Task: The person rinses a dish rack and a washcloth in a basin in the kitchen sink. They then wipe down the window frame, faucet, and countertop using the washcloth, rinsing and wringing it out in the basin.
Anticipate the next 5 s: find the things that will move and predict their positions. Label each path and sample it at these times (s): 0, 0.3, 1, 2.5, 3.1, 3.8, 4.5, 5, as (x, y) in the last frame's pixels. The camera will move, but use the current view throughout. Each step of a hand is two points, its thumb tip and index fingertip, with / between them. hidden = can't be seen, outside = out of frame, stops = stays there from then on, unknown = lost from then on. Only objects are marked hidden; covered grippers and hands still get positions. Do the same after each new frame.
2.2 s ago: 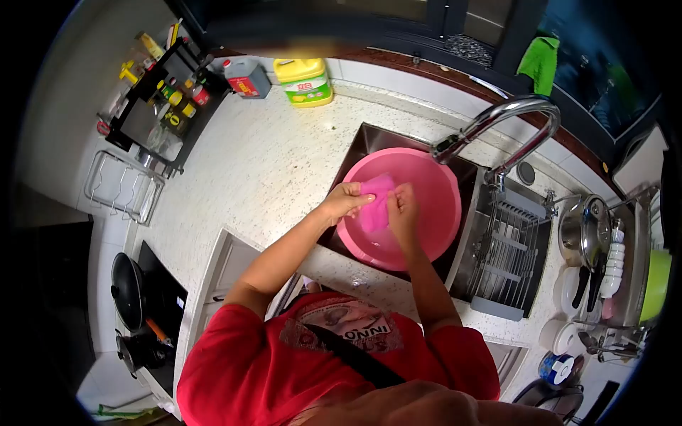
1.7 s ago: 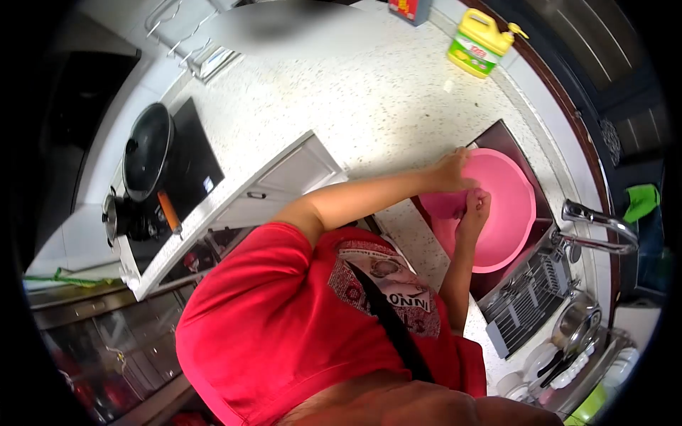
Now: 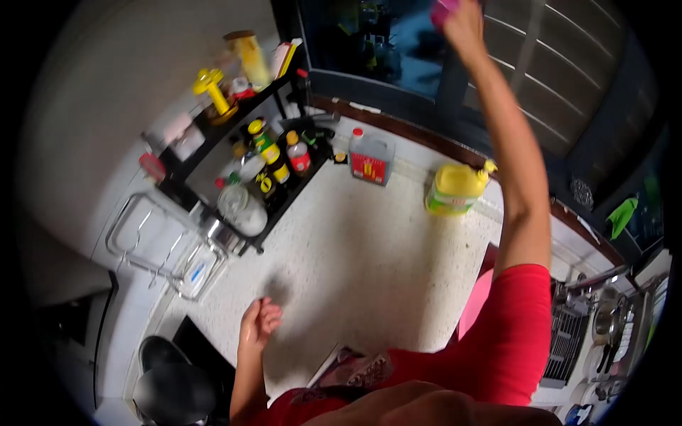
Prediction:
pink washcloth: (443, 11) (440, 22) (434, 41) hidden hidden hidden (400, 75) (320, 58)
left hand: (254, 303)/(266, 302) (281, 267)/(291, 268) (273, 248)/(282, 250) (283, 247)/(291, 249) (272, 249)/(279, 251) stops
right hand: outside outside (419, 40)/(433, 15) (386, 17)/(383, 0) outside (324, 24)/(316, 12) (410, 88)/(396, 77) (326, 61)/(325, 52)

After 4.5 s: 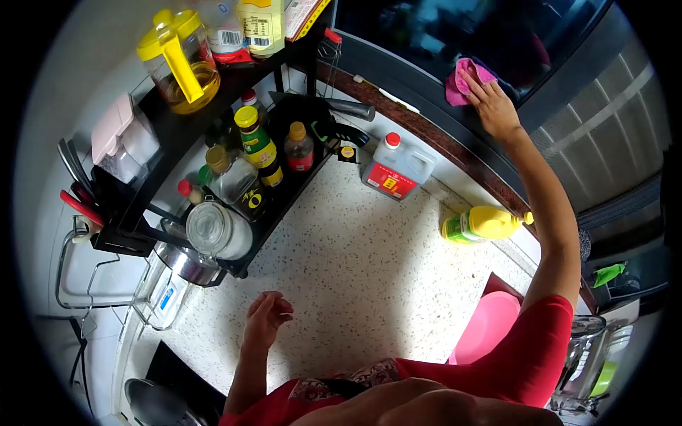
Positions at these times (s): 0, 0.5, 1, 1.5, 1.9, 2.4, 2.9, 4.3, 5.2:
pink washcloth: (469, 82) (356, 19) (512, 21) (492, 78) (474, 119) (530, 97) (492, 125) hidden (478, 151)
left hand: (268, 296)/(277, 296) (266, 288)/(277, 288) (260, 289)/(271, 290) (271, 295)/(281, 296) (279, 297)/(291, 298) (291, 298)/(303, 299) (280, 300)/(291, 301) (280, 306)/(289, 308) (315, 308)/(324, 310)
right hand: (477, 104)/(463, 81) (366, 25)/(366, 12) (490, 35)/(496, 15) unknown

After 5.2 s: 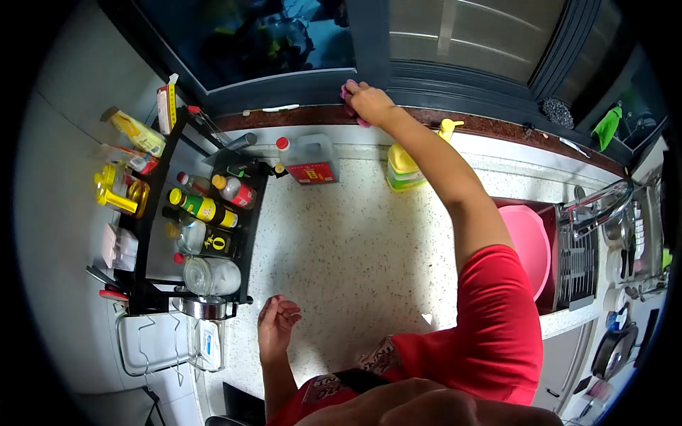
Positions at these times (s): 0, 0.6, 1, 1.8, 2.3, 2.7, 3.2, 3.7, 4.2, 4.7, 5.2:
pink washcloth: (353, 102) (389, 117) (489, 126) (439, 59) (508, 94) (494, 114) (542, 141) (459, 178) (439, 213) (439, 207) (438, 205)
yellow detergent pump bottle: (408, 165) (408, 165) (408, 165) (408, 165) (408, 165) (408, 165) (408, 165) (408, 165) (408, 165) (419, 160) (367, 182)
left hand: (271, 301)/(282, 300) (279, 308)/(289, 307) (280, 314)/(289, 313) (296, 328)/(304, 327) (326, 306)/(334, 307) (338, 310)/(344, 310) (334, 328)/(340, 327) (339, 335)/(344, 334) (329, 284)/(329, 283) (424, 143)/(407, 124) (372, 182)/(353, 178)
right hand: (354, 106)/(347, 99) (386, 116)/(387, 116) (492, 126)/(486, 128) (441, 74)/(432, 67) (507, 101)/(503, 101) (494, 126)/(486, 115) (534, 155)/(534, 141) (453, 184)/(453, 175) (442, 223)/(437, 221) (429, 225)/(428, 209) (439, 215)/(435, 210)

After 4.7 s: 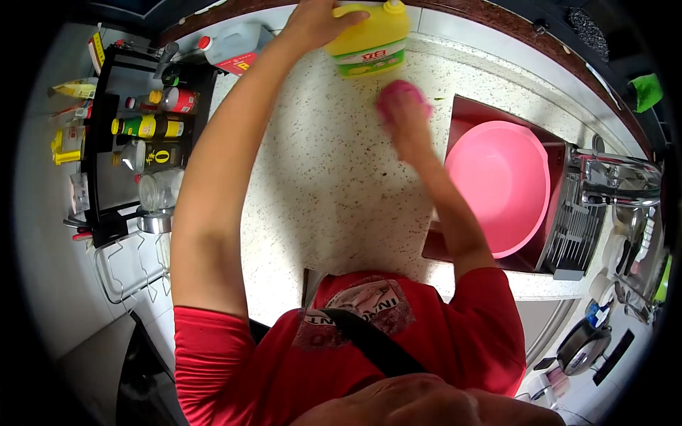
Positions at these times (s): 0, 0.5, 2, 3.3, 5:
pink washcloth: (402, 102) (397, 98) (386, 93) (448, 214) (491, 187)
yellow detergent pump bottle: (369, 40) (269, 70) (329, 46) stops
left hand: (362, 15)/outside (241, 71)/(229, 69) (280, 239)/(269, 230) (279, 310)/(283, 307) (512, 207)/(503, 204)
right hand: (387, 125)/(385, 104) (397, 113)/(394, 106) (337, 129)/(337, 109) (429, 270)/(432, 256) (527, 186)/(514, 181)

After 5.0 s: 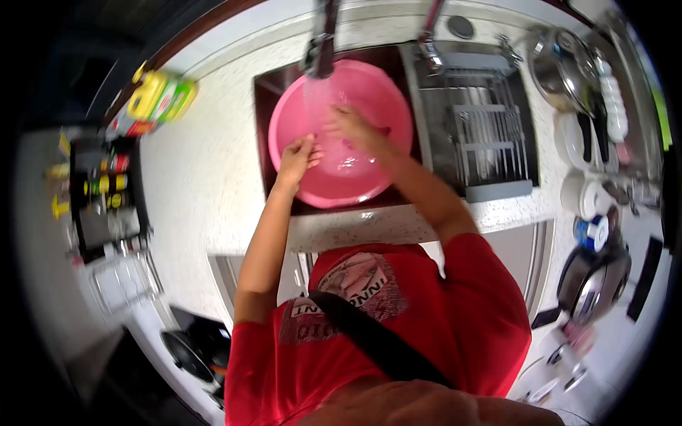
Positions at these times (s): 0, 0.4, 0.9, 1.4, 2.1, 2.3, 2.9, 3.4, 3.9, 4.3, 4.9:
pink washcloth: (360, 136) (360, 136) (360, 136) (336, 148) (328, 143) (329, 137) (333, 116) (333, 119) (333, 139) (334, 152) (331, 124)
left hand: (311, 135)/(317, 138) (292, 86)/(319, 79) (326, 101)/(337, 101) (320, 144)/(328, 148) (318, 118)/(328, 116) (309, 127)/(317, 124) (313, 101)/(315, 103) (317, 104)/(321, 105) (326, 126)/(331, 122) (325, 133)/(331, 138) (305, 108)/(312, 106)
right hand: (330, 108)/(323, 111) (306, 94)/(299, 93) (318, 123)/(317, 122) (334, 144)/(338, 140) (314, 117)/(318, 118) (300, 128)/(305, 126) (335, 105)/(328, 103) (341, 101)/(339, 104) (308, 136)/(313, 136) (318, 145)/(316, 140) (344, 97)/(335, 107)

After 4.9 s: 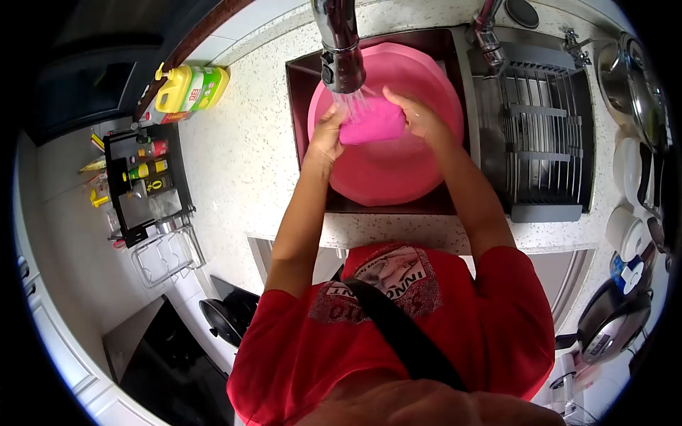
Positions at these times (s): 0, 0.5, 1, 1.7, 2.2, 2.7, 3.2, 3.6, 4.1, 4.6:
pink washcloth: (372, 120) (350, 110) (372, 140) (367, 205) (330, 212) (351, 224) (340, 210) (348, 167) (360, 167) (349, 179)
left hand: (341, 104)/(350, 101) (339, 96)/(345, 99) (332, 122)/(346, 123) (339, 158)/(368, 156) (354, 171)/(347, 171) (358, 172)/(357, 186) (364, 171)/(358, 172) (371, 152)/(362, 146) (373, 168)/(366, 161) (315, 159)/(340, 151)
right hand: (385, 91)/(377, 100) (462, 97)/(472, 84) (407, 115)/(405, 101) (340, 160)/(340, 147) (286, 138)/(282, 145) (319, 166)/(304, 163) (297, 145)/(286, 149) (341, 117)/(331, 124) (359, 154)/(365, 145) (387, 167)/(388, 155)

